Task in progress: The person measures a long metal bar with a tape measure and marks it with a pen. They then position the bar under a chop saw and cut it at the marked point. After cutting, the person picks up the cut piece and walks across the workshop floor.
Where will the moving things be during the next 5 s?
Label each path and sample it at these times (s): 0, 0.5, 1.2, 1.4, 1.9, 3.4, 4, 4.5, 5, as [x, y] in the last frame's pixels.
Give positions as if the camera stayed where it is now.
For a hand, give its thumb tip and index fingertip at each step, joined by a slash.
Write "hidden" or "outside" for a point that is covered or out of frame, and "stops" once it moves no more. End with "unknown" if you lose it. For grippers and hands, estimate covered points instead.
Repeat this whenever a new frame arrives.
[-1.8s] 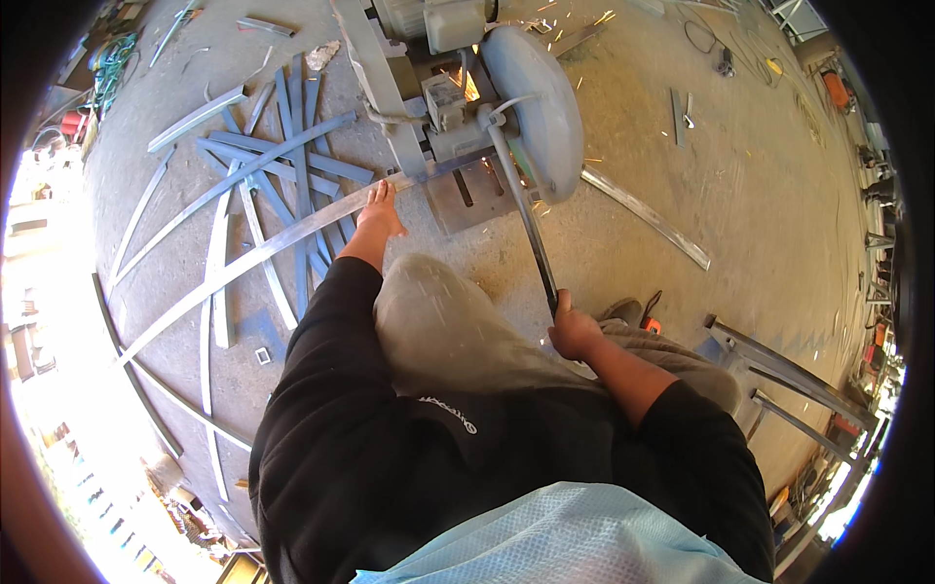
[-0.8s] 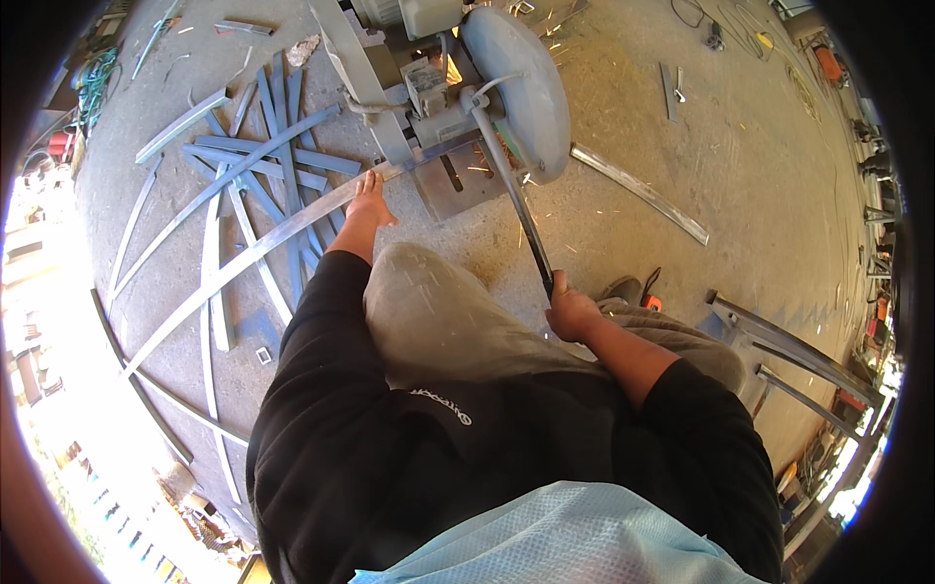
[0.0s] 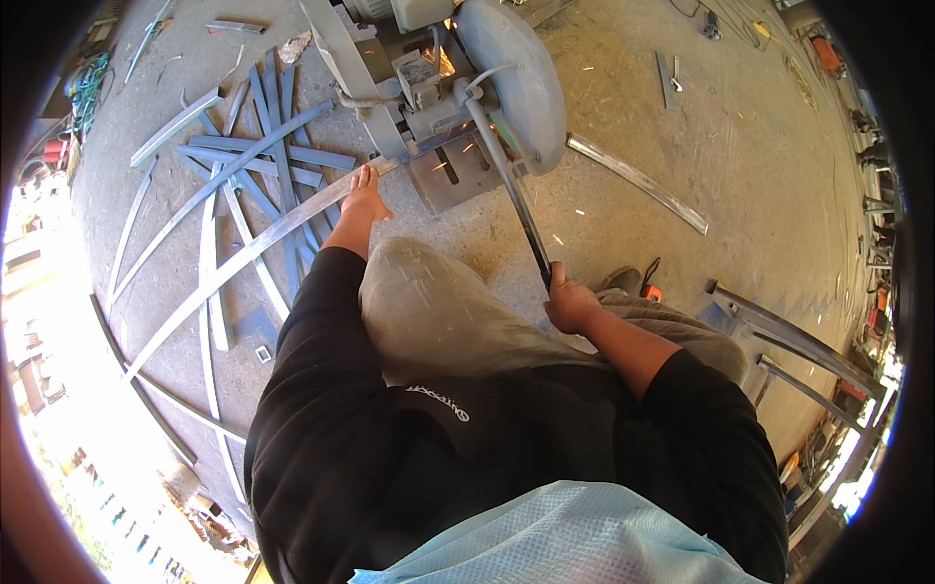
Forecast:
long metal bar: hidden hidden hidden [265, 241] [266, 240] [265, 240] [272, 237] [284, 224] [284, 224]
gray chop saw arm with handle: [469, 91] [469, 90] [469, 91] [469, 91] hidden [471, 93] [462, 57] outside outside

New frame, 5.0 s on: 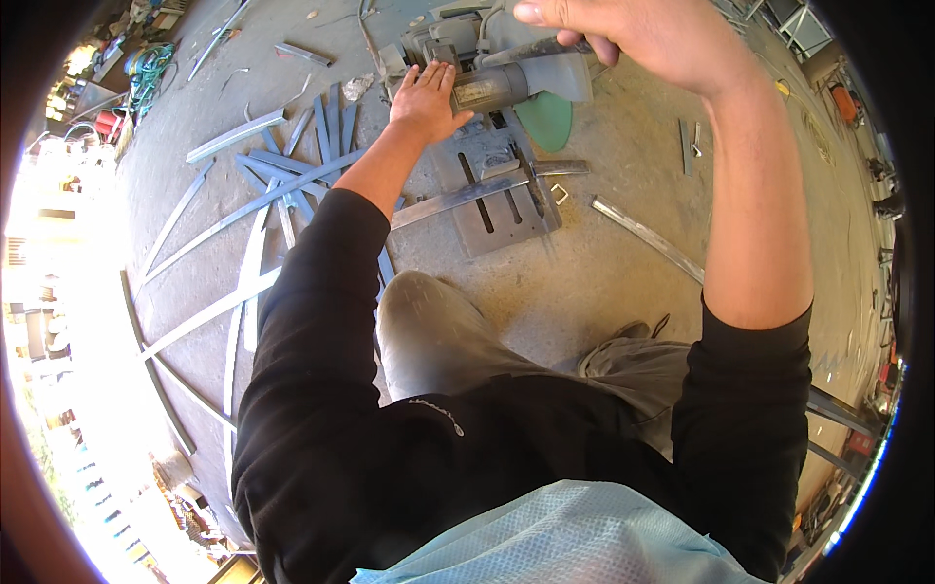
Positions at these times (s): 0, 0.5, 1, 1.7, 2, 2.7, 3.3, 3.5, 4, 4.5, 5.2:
gray chop saw arm with handle: [514, 67] [515, 62] [501, 63] [519, 72] [526, 59] [512, 54] [522, 47] [526, 49] [525, 53] [518, 71] [518, 71]
short metal bar piece: [561, 168] [561, 168] [561, 168] [561, 168] [561, 168] [550, 172] [619, 180] [625, 188] stops
left hand: [467, 110]/[449, 65] [450, 138]/[432, 98] [370, 330]/[359, 328] [652, 74]/outside [654, 8]/outside [584, 16]/[590, 16] [687, 60]/[635, 47] [695, 64]/[635, 46] [642, 46]/[604, 44] [668, 266]/[648, 235] [607, 361]/[611, 343]
right hand: [519, 11]/[571, 35] [523, 7]/[565, 21] [668, 5]/[678, 15] [645, 242]/[656, 243] [606, 220]/[615, 217] [553, 177]/[549, 169] [638, 194]/[642, 188] [659, 218]/[667, 208] [649, 180]/[657, 181] [650, 262]/[662, 247] [658, 208]/[606, 221]

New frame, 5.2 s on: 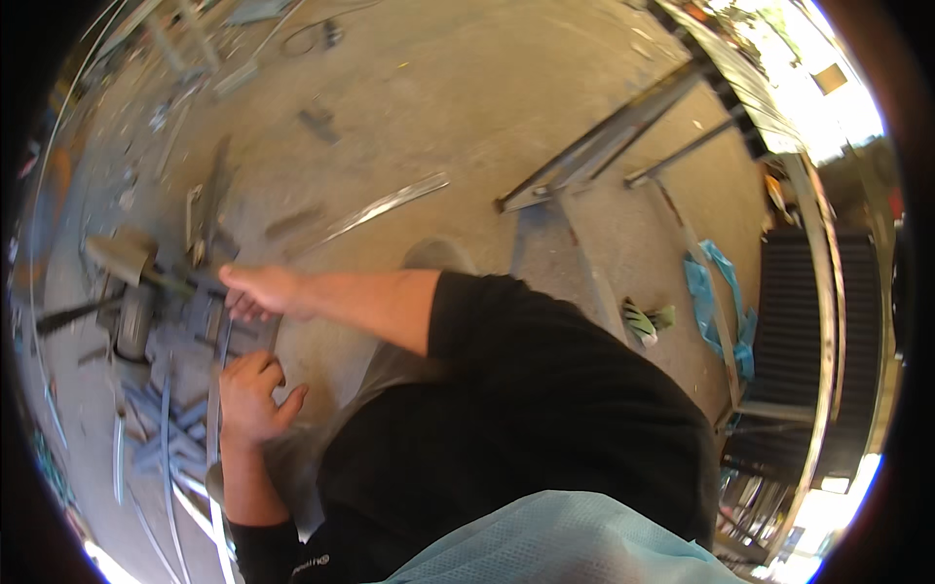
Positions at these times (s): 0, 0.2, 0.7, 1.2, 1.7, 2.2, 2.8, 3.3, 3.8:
left hand: [301, 393]/[277, 387] [305, 380]/[281, 375] [320, 387]/[291, 382] [317, 387]/[289, 382] [321, 379]/[298, 371] [318, 382]/[293, 374] [299, 380]/[281, 374] [288, 366]/[270, 368] [282, 366]/[263, 368]
right hand: [222, 270]/[230, 308] [238, 236]/[220, 292] [266, 181]/[203, 254] [233, 259]/[216, 278] [229, 274]/[215, 283] [225, 293]/[218, 267] [240, 296]/[246, 313] [246, 310]/[255, 311] [255, 312]/[247, 308]

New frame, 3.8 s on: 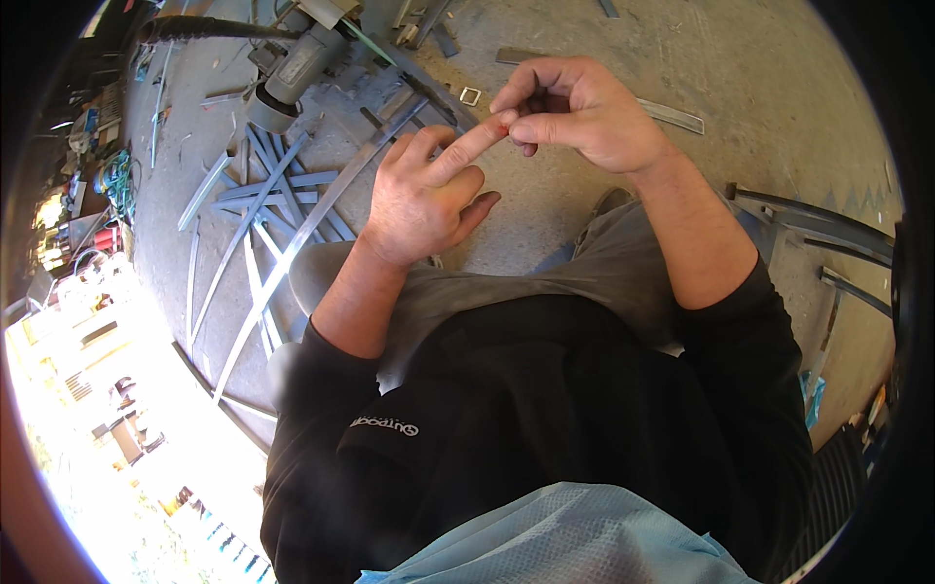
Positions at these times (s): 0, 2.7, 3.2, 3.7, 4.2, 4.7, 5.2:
long metal bar: [283, 260] [292, 237] [292, 274] [274, 296] [278, 307] [282, 311] [289, 317]
left hand: [481, 198]/[462, 189] [353, 204]/[352, 198] [374, 239]/[371, 231] [356, 253]/[354, 242] [365, 234]/[362, 223] [385, 224]/[389, 220] [390, 234]/[395, 230]

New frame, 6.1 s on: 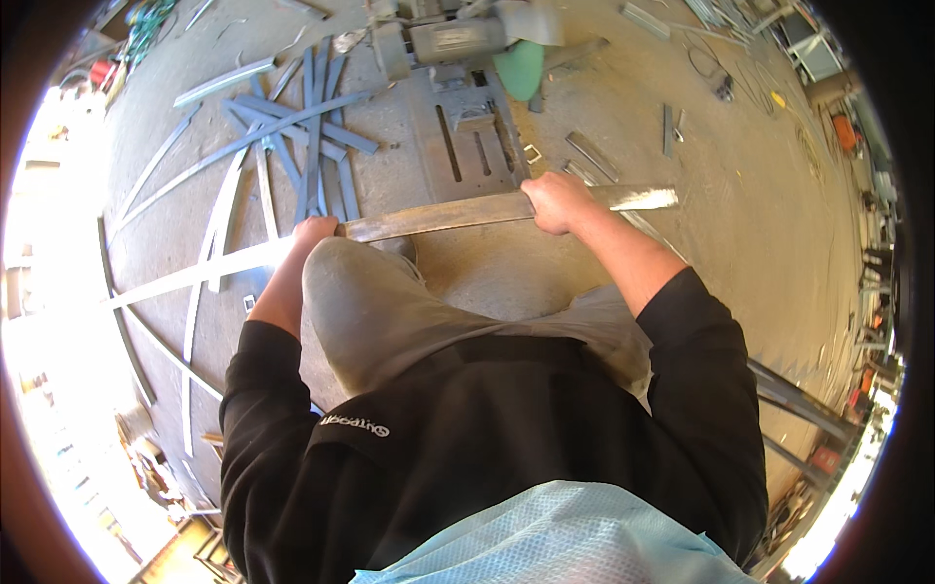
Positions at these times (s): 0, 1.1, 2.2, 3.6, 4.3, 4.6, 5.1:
long metal bar: [365, 229] [439, 284] [846, 181] [794, 119] [851, 170] [860, 175] [859, 166]
left hand: [340, 238]/[335, 236] [307, 302]/[306, 288] [796, 224]/[766, 183] [576, 127]/[573, 115] [741, 149]/[733, 138] [801, 166]/[796, 152] [815, 165]/[812, 158]
right hand: [544, 209]/[538, 204] [590, 262]/[583, 247] unknown

